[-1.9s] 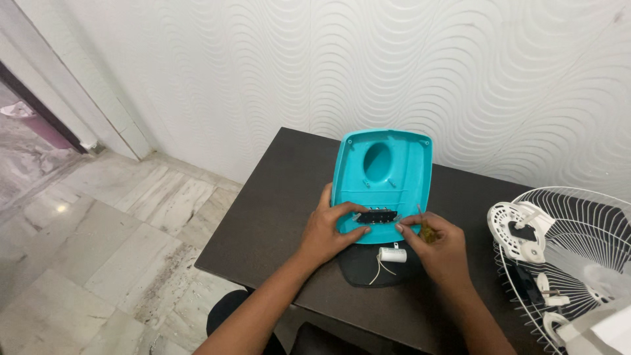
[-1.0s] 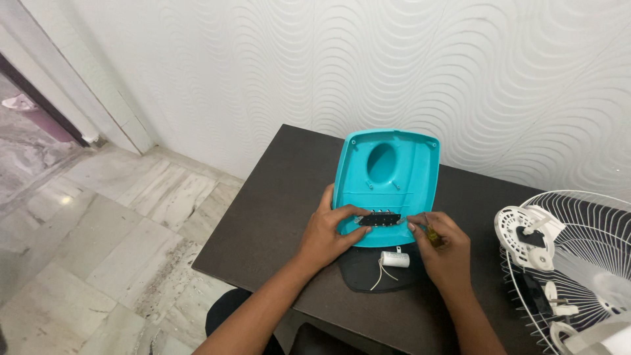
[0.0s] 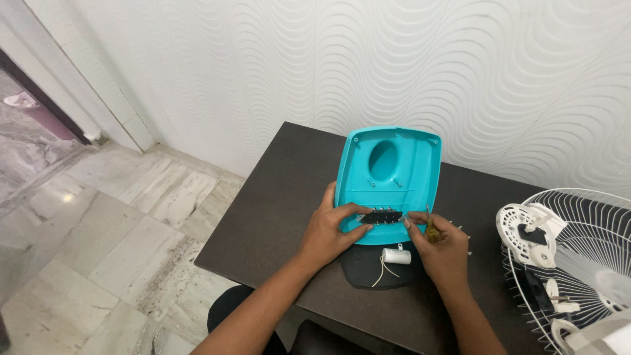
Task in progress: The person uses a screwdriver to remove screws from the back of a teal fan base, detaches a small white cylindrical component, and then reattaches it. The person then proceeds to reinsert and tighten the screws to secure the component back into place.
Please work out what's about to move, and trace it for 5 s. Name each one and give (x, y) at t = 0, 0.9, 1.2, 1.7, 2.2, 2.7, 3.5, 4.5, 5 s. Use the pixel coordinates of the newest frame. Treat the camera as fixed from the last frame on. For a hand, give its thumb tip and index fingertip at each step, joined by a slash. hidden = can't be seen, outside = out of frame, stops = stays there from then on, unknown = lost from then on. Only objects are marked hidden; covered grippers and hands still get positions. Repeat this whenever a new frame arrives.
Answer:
yellow-handled screwdriver: (431, 229) (425, 230) (422, 231) (420, 230) (420, 231) (421, 230) (421, 231) (416, 230) (409, 223)

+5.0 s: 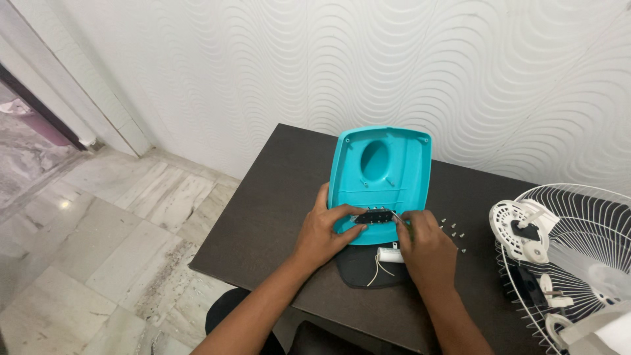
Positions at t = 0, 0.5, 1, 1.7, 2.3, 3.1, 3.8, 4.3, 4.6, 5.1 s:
yellow-handled screwdriver: (403, 221) (408, 235) (405, 234) (407, 230) (425, 231) (428, 230) (420, 230) stops

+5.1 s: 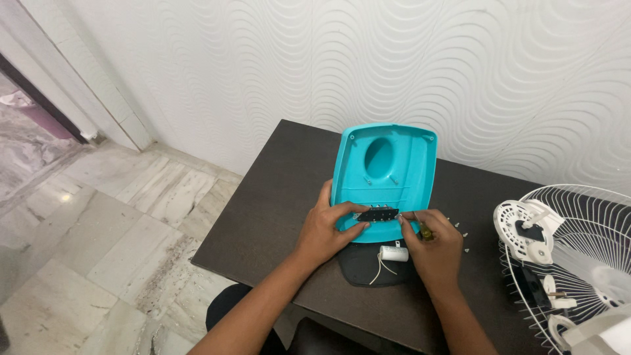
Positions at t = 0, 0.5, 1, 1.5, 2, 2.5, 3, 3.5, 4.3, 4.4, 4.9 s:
yellow-handled screwdriver: (423, 229) (421, 230) (425, 228) (433, 223) (432, 239) (429, 235) (424, 232) (423, 232) (423, 235) (424, 236) (417, 228)
right hand: (403, 221)/(407, 216) (401, 221)/(406, 215) (397, 224)/(411, 208) (421, 222)/(426, 211) (424, 239)/(424, 226) (421, 237)/(422, 225) (418, 239)/(428, 226) (415, 233)/(422, 229) (417, 242)/(429, 229) (419, 241)/(425, 229) (419, 237)/(424, 227)

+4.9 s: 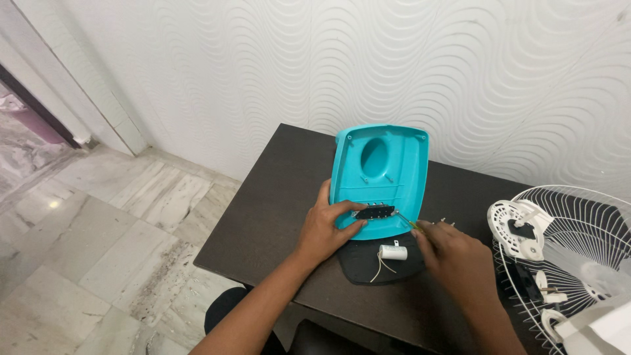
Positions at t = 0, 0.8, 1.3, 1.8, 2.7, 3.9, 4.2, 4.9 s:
right hand: (415, 235)/(420, 225) (412, 236)/(423, 221) (415, 226)/(429, 226) (420, 228)/(435, 228) (424, 232)/(436, 220) (414, 227)/(436, 234) (413, 232)/(424, 224) (411, 229)/(420, 225)

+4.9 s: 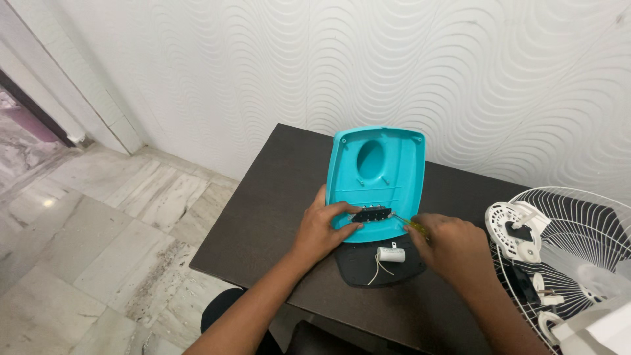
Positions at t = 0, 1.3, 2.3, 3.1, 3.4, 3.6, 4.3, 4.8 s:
yellow-handled screwdriver: (415, 226) (420, 232) (420, 255) (414, 256) (414, 256) (414, 256) (414, 256) hidden
small silver screw: hidden hidden (454, 249) (454, 249) (454, 249) (454, 249) (438, 242) (362, 223)
left hand: (361, 228)/(357, 211) (361, 232)/(357, 215) (363, 225)/(355, 199) (361, 231)/(356, 199) (360, 230)/(356, 198) (360, 230)/(355, 201) (352, 225)/(349, 212) (352, 223)/(349, 212)
right hand: (407, 230)/(416, 226) (406, 226)/(415, 226) (418, 264)/(425, 255) (461, 255)/(465, 243) (446, 258)/(460, 242) (447, 256)/(459, 248) (437, 246)/(440, 243) (363, 226)/(365, 219)

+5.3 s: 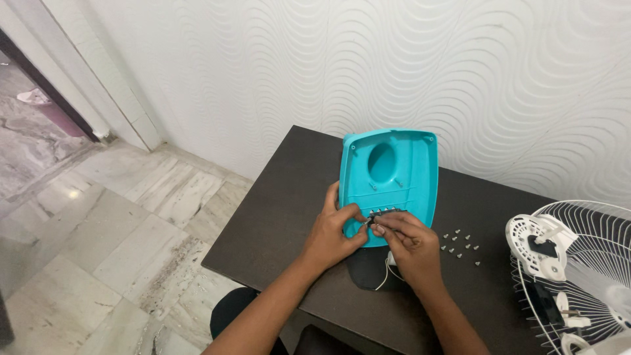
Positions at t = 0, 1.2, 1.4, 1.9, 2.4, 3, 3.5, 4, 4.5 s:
teal fan base: (388, 185) (395, 187) (398, 189) (399, 189) stops
left hand: (365, 230)/(360, 221) (369, 232)/(366, 220) (370, 232)/(367, 223) (373, 233)/(372, 216) (373, 233)/(372, 208) (365, 234)/(374, 208) (364, 232)/(374, 208) (373, 233)/(375, 217) (369, 231)/(373, 218)
right hand: (381, 229)/(377, 220) (377, 235)/(379, 223) (380, 233)/(380, 223) (380, 231)/(381, 220) (381, 232)/(382, 221) (379, 232)/(383, 223) (381, 232)/(383, 222) (389, 232)/(391, 219) (424, 220)/(423, 208)

